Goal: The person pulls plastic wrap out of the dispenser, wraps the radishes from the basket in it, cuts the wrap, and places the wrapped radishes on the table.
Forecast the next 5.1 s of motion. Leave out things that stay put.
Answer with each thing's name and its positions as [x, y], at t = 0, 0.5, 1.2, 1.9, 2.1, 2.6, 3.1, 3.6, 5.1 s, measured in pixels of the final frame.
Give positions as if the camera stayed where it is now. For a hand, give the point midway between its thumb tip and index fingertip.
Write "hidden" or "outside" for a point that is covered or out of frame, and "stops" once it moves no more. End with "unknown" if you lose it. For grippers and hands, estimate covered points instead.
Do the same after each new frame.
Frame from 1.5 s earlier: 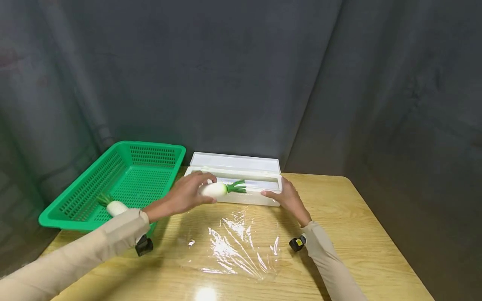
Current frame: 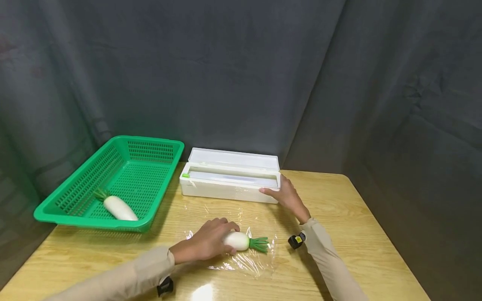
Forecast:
white radish with green stalks: [233, 241] [232, 238] [228, 237] [228, 237] [228, 237] [228, 237] [228, 237] [228, 237] [228, 232]
sheet of clear plastic wrap: [230, 239] [230, 239] [230, 239] [226, 236] [226, 236] [226, 234] [228, 230] stops
left hand: [239, 248] [229, 238] [206, 251] [199, 265] [197, 264] [195, 264] [194, 250] [195, 229] [196, 222]
right hand: [268, 182] [273, 182] [267, 214] [240, 270] [244, 277] [257, 272] [273, 259] [272, 233] [253, 240]

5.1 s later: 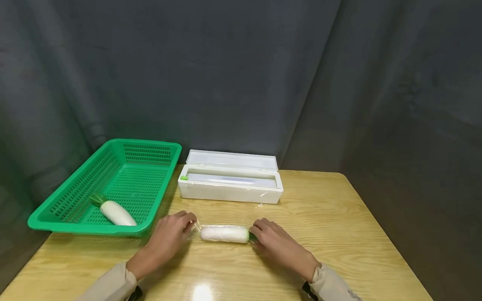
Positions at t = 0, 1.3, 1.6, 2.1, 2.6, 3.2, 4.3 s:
white radish with green stalks: [228, 234] [231, 233] [231, 232] [230, 228] [229, 226] [231, 222] [231, 217]
sheet of clear plastic wrap: [228, 228] [230, 227] [231, 226] [230, 222] [229, 220] [231, 217] [231, 215]
left hand: [195, 225] [213, 240] [214, 238] [211, 235] [211, 233] [216, 221] [219, 216]
right hand: [254, 242] [256, 240] [256, 240] [251, 226] [241, 230] [244, 228] [249, 214]

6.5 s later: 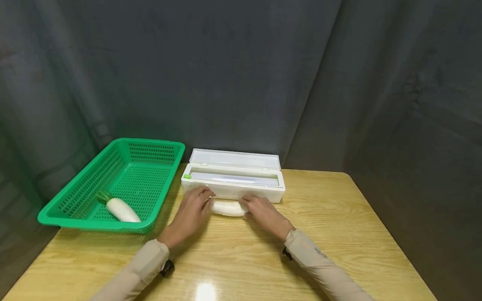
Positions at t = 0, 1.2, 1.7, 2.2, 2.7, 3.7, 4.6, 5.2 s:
small green slide cutter: [188, 176] [188, 176] [188, 176] [188, 176] [188, 176] [192, 176] [221, 179] [243, 182]
left hand: [216, 199] [190, 177] stops
right hand: [245, 213] [243, 210] [228, 195] [211, 185] [196, 177] [192, 179] [222, 184] [245, 185]

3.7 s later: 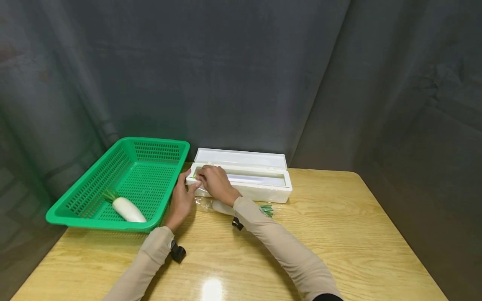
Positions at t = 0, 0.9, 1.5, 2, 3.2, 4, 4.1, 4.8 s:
sheet of clear plastic wrap: [229, 207] [229, 207] [229, 207] [229, 207] [229, 207] [238, 207] [238, 207] [241, 210]
small green slide cutter: [197, 176] [226, 179] [249, 182] [267, 184] [286, 185] stops
left hand: [195, 176] [195, 177] [195, 177] [194, 177] [194, 177] [193, 177] [194, 177] [234, 216]
right hand: [197, 178] [227, 183] [250, 185] [270, 186] [288, 188] [244, 211] stops

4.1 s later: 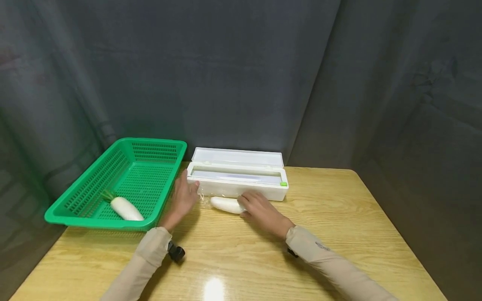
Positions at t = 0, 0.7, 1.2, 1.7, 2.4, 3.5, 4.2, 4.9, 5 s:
white radish with green stalks: [233, 206] [236, 208] [237, 211] [237, 217] [238, 217] [240, 220] [240, 218] stops
sheet of clear plastic wrap: [233, 204] [236, 207] [237, 209] [237, 215] [238, 214] [240, 219] [240, 218] stops
left hand: [191, 176] [232, 215] [234, 211] [235, 218] stops
right hand: [241, 211] [240, 212] [240, 213] [240, 219] [252, 226] [249, 224] [246, 225] [264, 224] [263, 224]

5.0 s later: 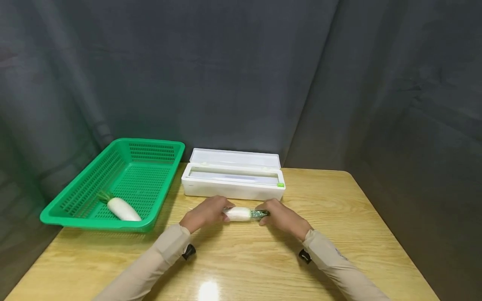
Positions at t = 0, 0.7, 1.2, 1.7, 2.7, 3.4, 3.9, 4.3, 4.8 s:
left hand: [233, 221] [230, 218] [230, 217] [207, 220] [201, 216] [227, 212] [229, 215] [230, 220] [232, 222]
right hand: [259, 224] [267, 219] [250, 221] [253, 223] [247, 214] [247, 215] [253, 210] [251, 208] [256, 209]

